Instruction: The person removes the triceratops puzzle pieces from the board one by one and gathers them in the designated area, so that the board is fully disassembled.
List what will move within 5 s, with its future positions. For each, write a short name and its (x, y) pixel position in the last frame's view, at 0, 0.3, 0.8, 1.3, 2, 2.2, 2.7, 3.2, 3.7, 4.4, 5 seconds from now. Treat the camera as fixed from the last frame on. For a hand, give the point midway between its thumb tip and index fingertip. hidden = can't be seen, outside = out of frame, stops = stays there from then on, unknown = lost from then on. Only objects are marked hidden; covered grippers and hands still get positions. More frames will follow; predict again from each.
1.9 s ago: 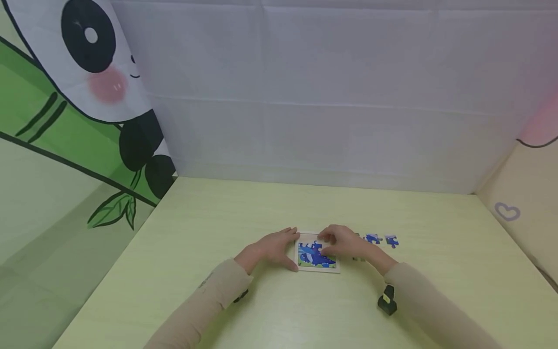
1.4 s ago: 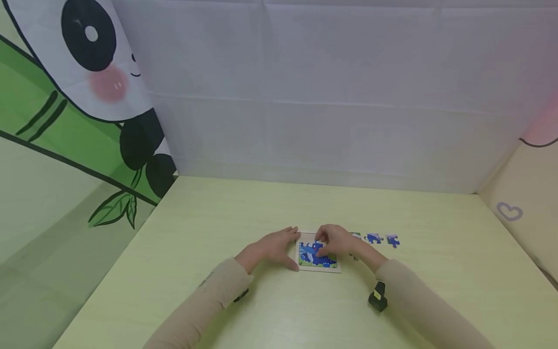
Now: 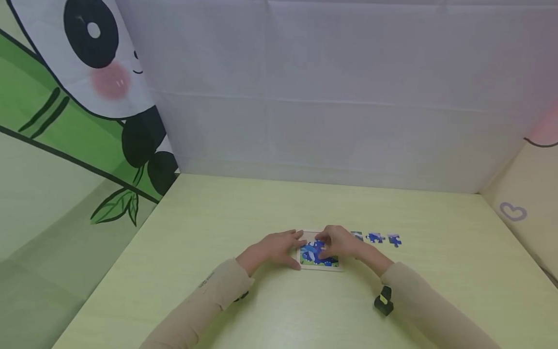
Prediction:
dark blue puzzle piece: (319, 247) (319, 247) (319, 247) (320, 247) (352, 243) (363, 245) (377, 252) stops
right hand: (308, 246) (307, 246) (309, 244) (311, 243) (343, 239) (356, 242) (367, 250) (369, 250) (370, 249) (332, 241) (302, 247)

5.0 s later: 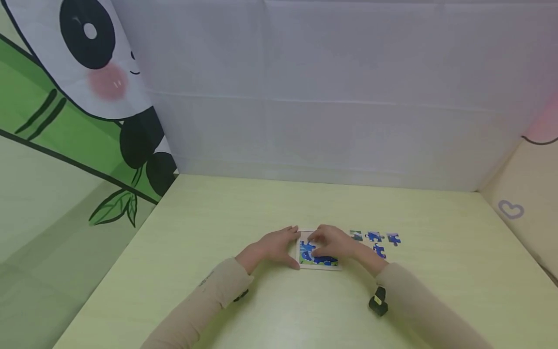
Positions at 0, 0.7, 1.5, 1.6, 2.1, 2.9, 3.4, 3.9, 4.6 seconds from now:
light blue puzzle piece: (307, 247) (306, 247) (308, 247) (309, 247) (321, 244) (373, 239) (393, 247) (399, 252) (400, 252)
right hand: (301, 246) (300, 247) (300, 245) (301, 245) (312, 242) (366, 239) (385, 246) (391, 252) (391, 252)

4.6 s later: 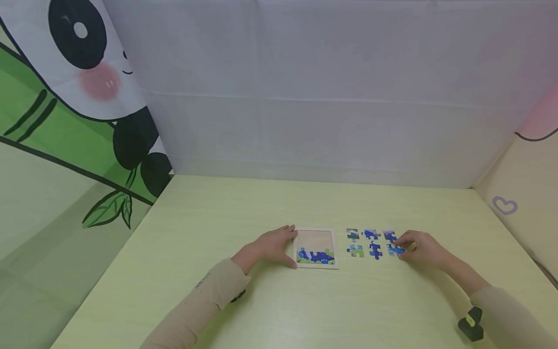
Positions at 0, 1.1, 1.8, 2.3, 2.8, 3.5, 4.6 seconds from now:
right hand: (387, 250) (351, 242) (320, 256) stops

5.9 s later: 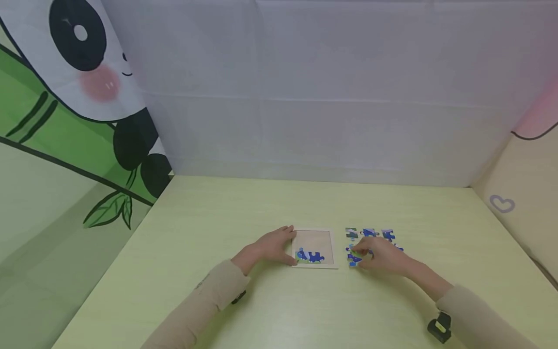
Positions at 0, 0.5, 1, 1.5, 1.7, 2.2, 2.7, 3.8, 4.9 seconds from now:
right hand: (346, 257) (349, 264) (349, 265) (345, 261) (335, 257) (305, 257) (300, 258) (302, 258) (305, 258)

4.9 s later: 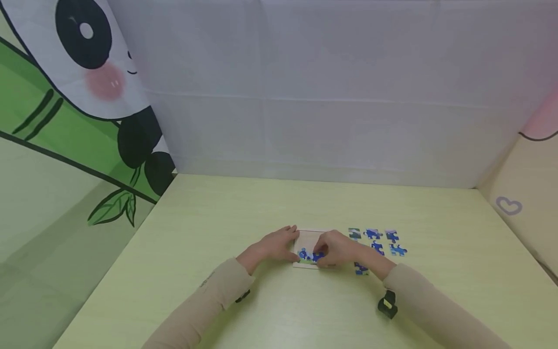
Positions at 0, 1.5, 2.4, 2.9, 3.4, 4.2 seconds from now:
dark blue edge puzzle piece: (317, 257) (382, 269) stops
right hand: (308, 258) (372, 268) (371, 267) (338, 255) (301, 252) (299, 253)

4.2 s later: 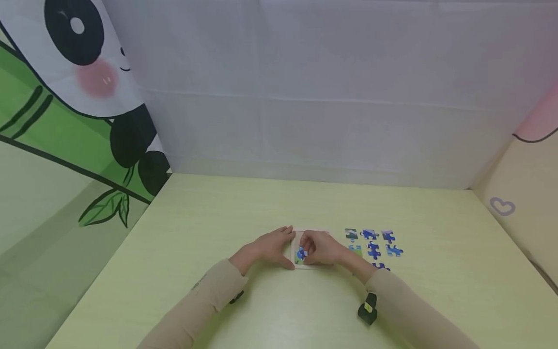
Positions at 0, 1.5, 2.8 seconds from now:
green and light blue corner puzzle piece: (301, 256) (359, 250) (400, 267)
right hand: (295, 254) (349, 245) (387, 262)

